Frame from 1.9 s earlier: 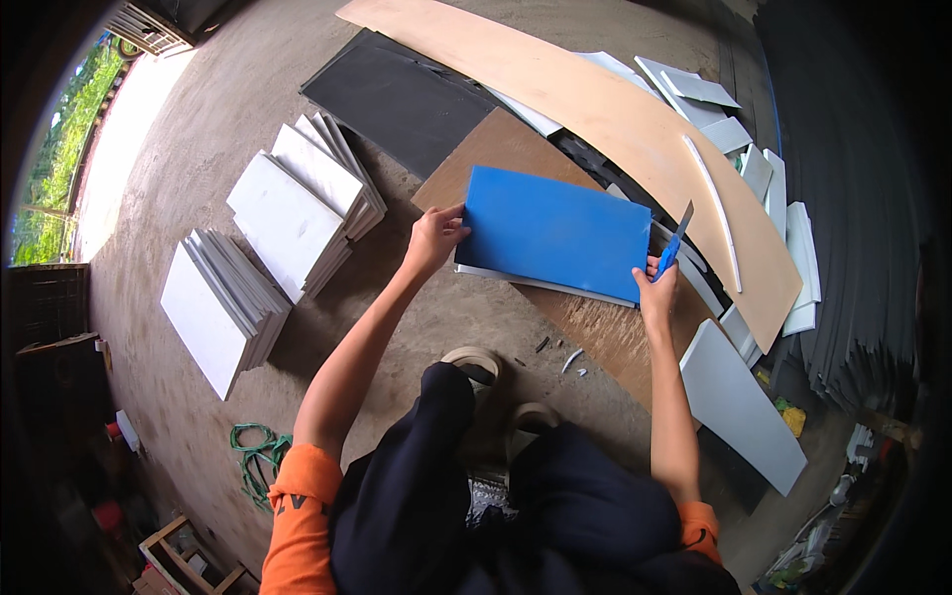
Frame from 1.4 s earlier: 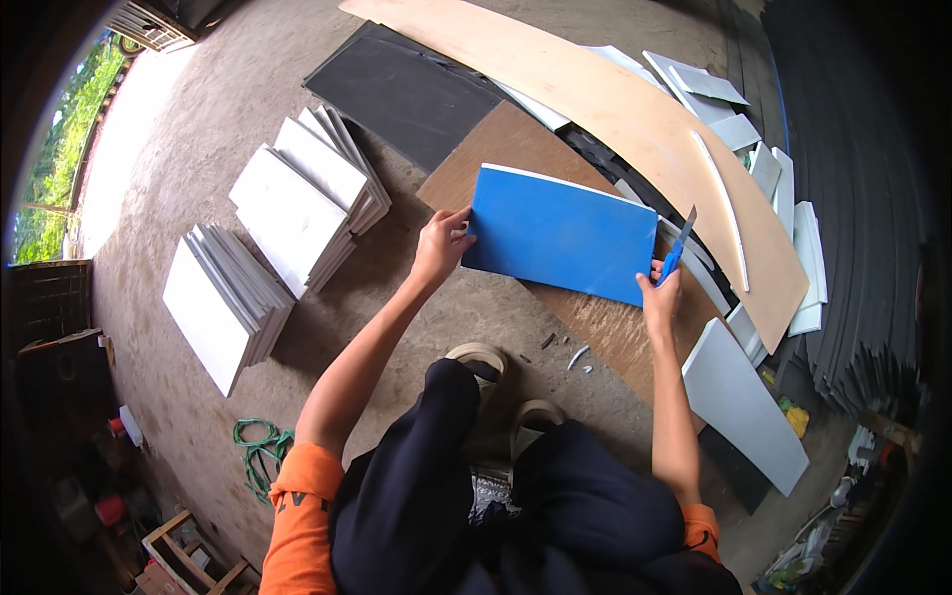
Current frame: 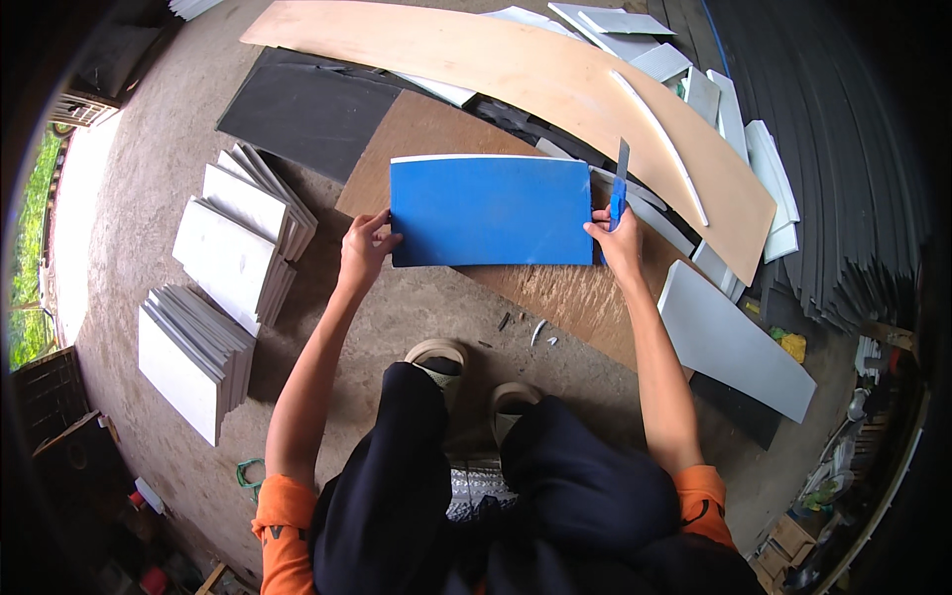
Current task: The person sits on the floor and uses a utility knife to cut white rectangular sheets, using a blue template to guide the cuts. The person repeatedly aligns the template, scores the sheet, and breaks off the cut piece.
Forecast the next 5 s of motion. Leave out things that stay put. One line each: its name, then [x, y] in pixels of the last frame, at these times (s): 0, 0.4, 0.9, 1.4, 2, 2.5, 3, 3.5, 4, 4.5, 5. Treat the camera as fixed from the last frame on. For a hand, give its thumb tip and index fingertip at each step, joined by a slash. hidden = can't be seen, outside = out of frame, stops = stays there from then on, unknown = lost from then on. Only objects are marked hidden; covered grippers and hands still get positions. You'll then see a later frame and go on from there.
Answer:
blue rectangular template: [491, 211] [493, 212] [492, 209] [494, 210] [496, 209] [494, 204] [428, 159] [361, 202] [436, 200] [437, 208] [435, 208]
white rectangular sheet: [488, 156] [489, 155] [489, 153] [487, 153] [490, 154] [488, 149] [418, 83] [383, 198] [491, 189] stops
blue utility knife: [617, 196] [624, 196] [619, 193] [621, 192] [621, 194] [620, 201] [584, 208] [567, 194] [576, 213] [551, 213] [534, 213]
left hand: [398, 238]/[392, 208] [399, 237]/[393, 206] [397, 237]/[394, 210] [401, 236]/[393, 224] [406, 235]/[395, 214] [427, 252]/[414, 232] [352, 191]/[353, 188] [356, 204]/[382, 192] [402, 192]/[392, 188] [407, 234]/[370, 213] [416, 252]/[381, 217]
right hand: [586, 226]/[603, 211] [588, 224]/[607, 210] [590, 222]/[605, 212] [593, 223]/[607, 213] [595, 223]/[607, 215] [594, 225]/[608, 220] [540, 227]/[564, 213] [539, 207]/[545, 208] [582, 189]/[568, 214] [548, 208]/[543, 234] [523, 210]/[521, 219]

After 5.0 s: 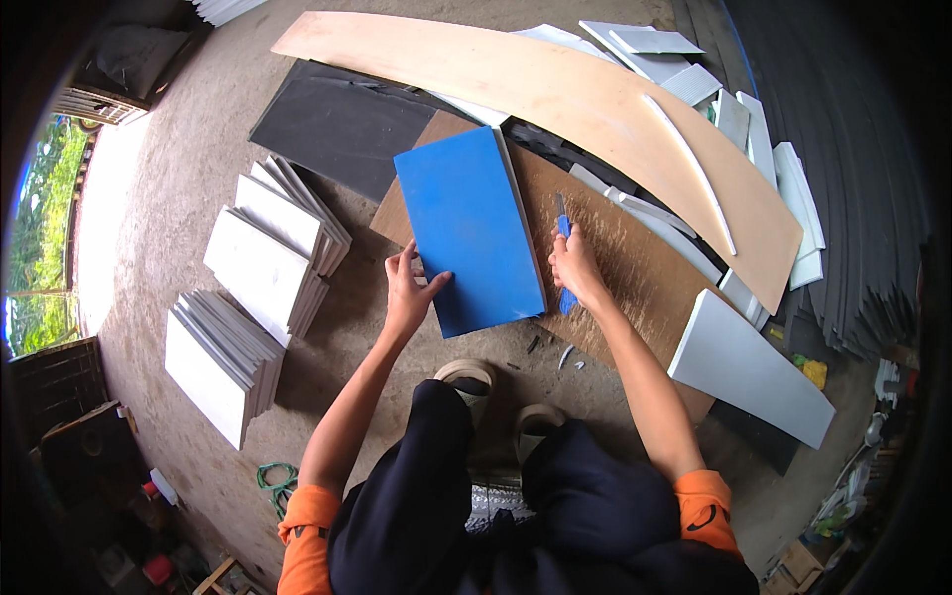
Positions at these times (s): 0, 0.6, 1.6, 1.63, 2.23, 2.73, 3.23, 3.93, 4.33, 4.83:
blue rectangular template: [469, 231] [469, 231] [436, 230] [437, 229] [465, 229] [467, 227] [450, 221] [437, 205] [430, 196] [463, 225]
white rectangular sheet: [522, 220] [518, 212] [511, 238] [510, 237] [522, 224] [525, 225] [501, 216] [354, 212] [461, 188] [519, 218]
blue utility knife: [565, 238] [548, 230] [539, 230] [539, 230] [540, 231] [541, 231] [542, 234] [535, 224] [551, 227] [560, 230]
left hand: [449, 274]/[414, 238] [442, 276]/[415, 240] [400, 262]/[399, 250] [403, 264]/[401, 251] [430, 264]/[410, 236] [432, 265]/[413, 233] [427, 256]/[413, 236] [388, 248]/[419, 233] [409, 237]/[421, 221] [445, 254]/[409, 230]
right hand: [554, 235]/[553, 244] [531, 239]/[538, 236] [528, 241]/[534, 242] [528, 242]/[534, 242] [526, 246]/[534, 239] [529, 246]/[535, 238] [524, 242]/[515, 229] [518, 229]/[502, 212] [533, 224]/[520, 210] [542, 230]/[538, 224]

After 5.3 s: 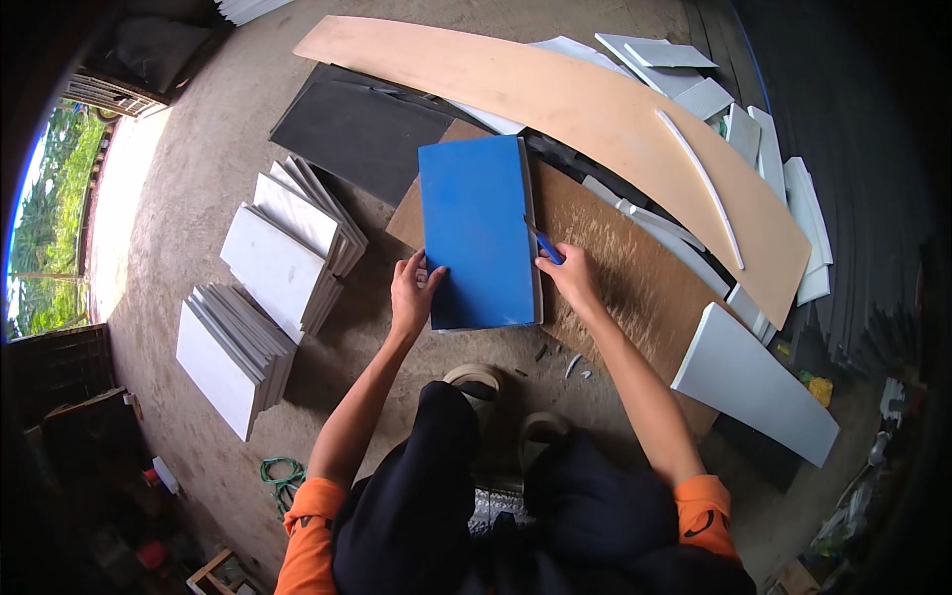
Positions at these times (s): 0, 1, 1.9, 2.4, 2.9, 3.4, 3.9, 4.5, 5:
blue rectangular template: [479, 232] [478, 233] [466, 256] [466, 256] [483, 233] [486, 232] stops
blue utility knife: [547, 247] [549, 245] [707, 226] [643, 240] [557, 249] [567, 246] stops
left hand: [445, 269]/[427, 248] [444, 275]/[427, 250] [328, 306]/[327, 294] [414, 337]/[385, 299] [472, 334]/[429, 270] [477, 332]/[438, 267] [454, 308]/[432, 260] [455, 304]/[445, 269] [456, 305]/[444, 264]
right hand: [538, 259]/[545, 258] [539, 258]/[545, 256] [688, 222]/[692, 234] [622, 239]/[635, 261] [537, 276]/[547, 264] [545, 269]/[555, 259] [551, 266]/[562, 264] stops

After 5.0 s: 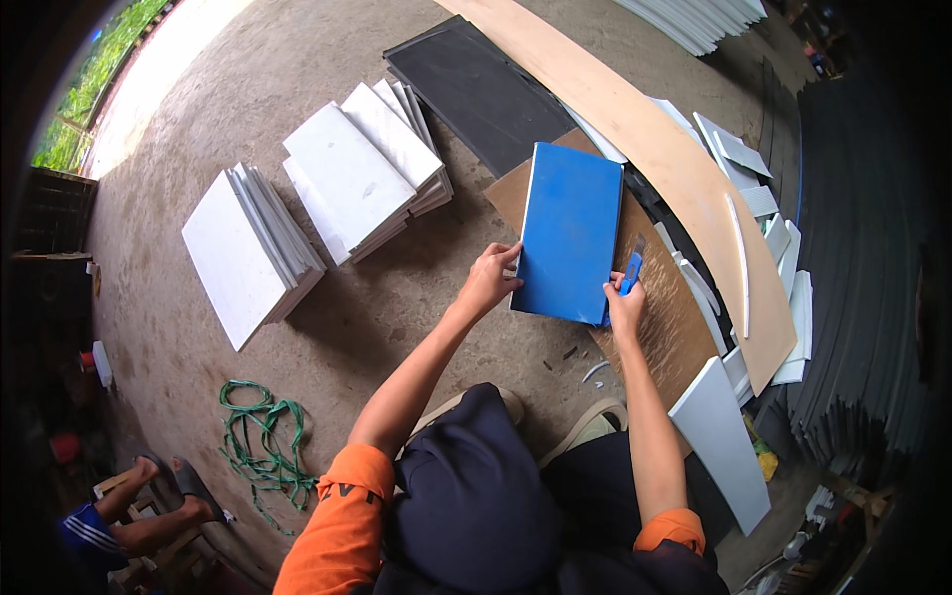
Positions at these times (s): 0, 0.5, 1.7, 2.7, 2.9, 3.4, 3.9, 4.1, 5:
blue utility knife: [631, 272] [651, 263] [625, 210] [594, 358] [629, 312] [620, 204] [626, 216] [625, 214] [609, 353]
left hand: [520, 284]/[523, 243] [541, 297]/[548, 234] [555, 326]/[583, 251] [557, 319]/[584, 248] [561, 320]/[581, 247] [567, 316]/[583, 250] [564, 291]/[588, 226] [564, 289]/[595, 208] [562, 280]/[594, 200]
right hand: [605, 284]/[615, 286] [647, 256]/[638, 272] [624, 183]/[622, 185] [599, 336]/[600, 337] [629, 289]/[628, 290] [620, 182]/[624, 189] [622, 186]/[619, 197] [620, 189]/[616, 201] [612, 327]/[610, 335]

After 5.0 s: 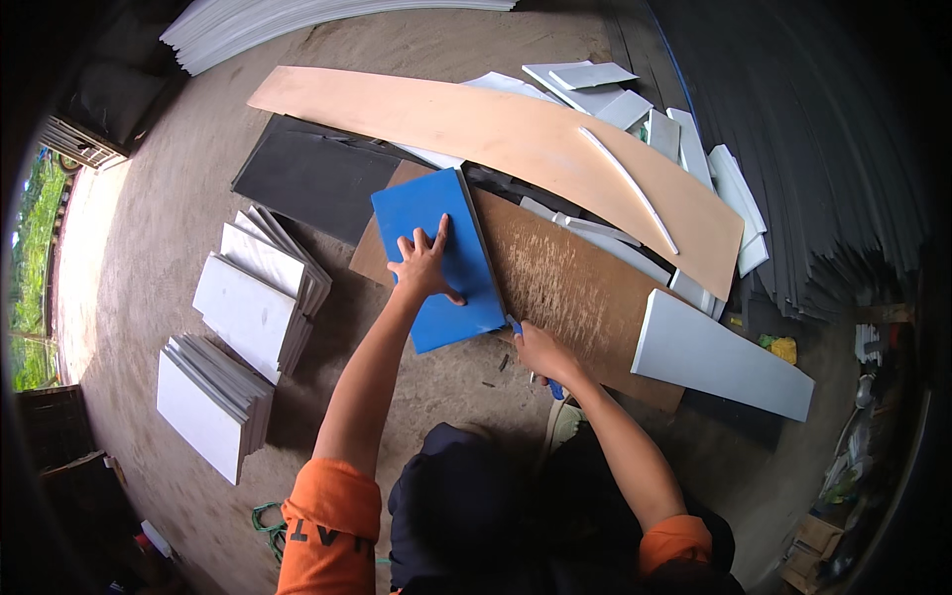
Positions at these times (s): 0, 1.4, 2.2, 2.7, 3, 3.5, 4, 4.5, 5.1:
blue utility knife: [531, 351] [546, 335] [486, 209] [542, 355] [532, 296] [485, 207] [537, 337] [531, 266] [526, 203]
left hand: [456, 307]/[446, 219] [459, 309]/[449, 216] [460, 311]/[448, 217] [463, 307]/[449, 215] [462, 308]/[444, 222] [465, 310]/[449, 218] [460, 309]/[444, 217] [434, 296]/[393, 267] [424, 302]/[417, 287]
right hand: [520, 327]/[526, 332] [521, 319]/[540, 334] [470, 189]/[473, 202] [523, 337]/[532, 340] [517, 278]/[525, 285] [470, 185]/[484, 190] [505, 305]/[518, 318] [511, 254]/[527, 255] [500, 196]/[515, 197]

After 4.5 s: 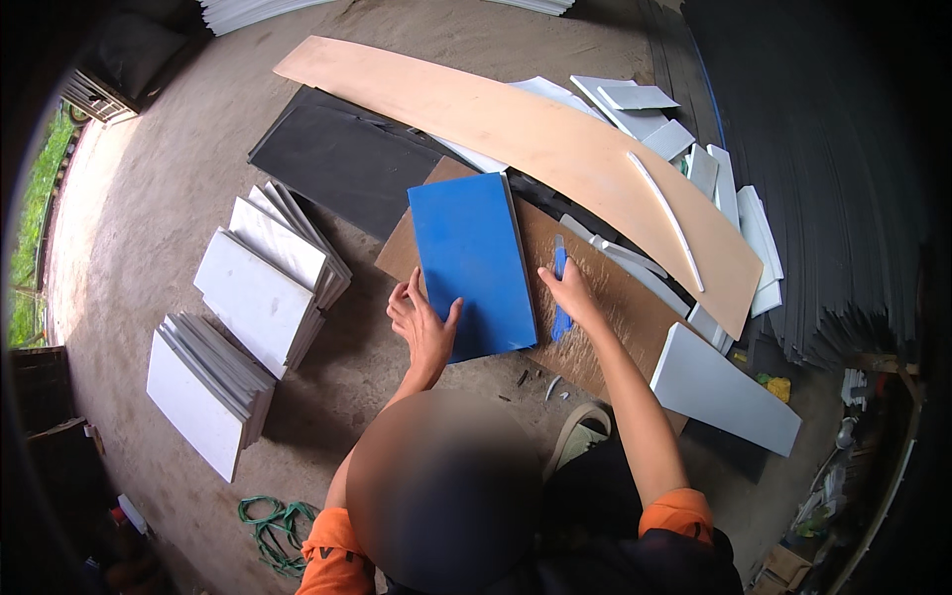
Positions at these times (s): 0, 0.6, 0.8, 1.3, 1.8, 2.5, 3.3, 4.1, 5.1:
blue rectangular template: [472, 265] [483, 253] [521, 244] [567, 254] stops
white rectangular sheet: hidden [542, 186] [580, 220] [812, 237] [651, 367] [636, 347] [623, 338] [619, 346] [624, 363]
blue utility knife: [561, 283] [571, 221] [627, 197] [880, 275] [741, 344] [750, 351] [733, 340] [706, 336] [697, 320]
left hand: [461, 303]/[422, 269] [451, 309]/[444, 292] [463, 273]/[449, 254] [586, 207]/[549, 169] [700, 331]/[677, 281] [650, 312]/[661, 277] [668, 301]/[678, 270] [684, 290]/[678, 266] [678, 320]/[678, 296]
right hand: [543, 268]/[557, 271] [545, 211]/[560, 214] [605, 190]/[621, 190] [876, 250]/[874, 260] [743, 327]/[748, 322] [750, 354]/[742, 346] [732, 355]/[731, 350] [706, 354]/[708, 348] [689, 346]/[699, 339]

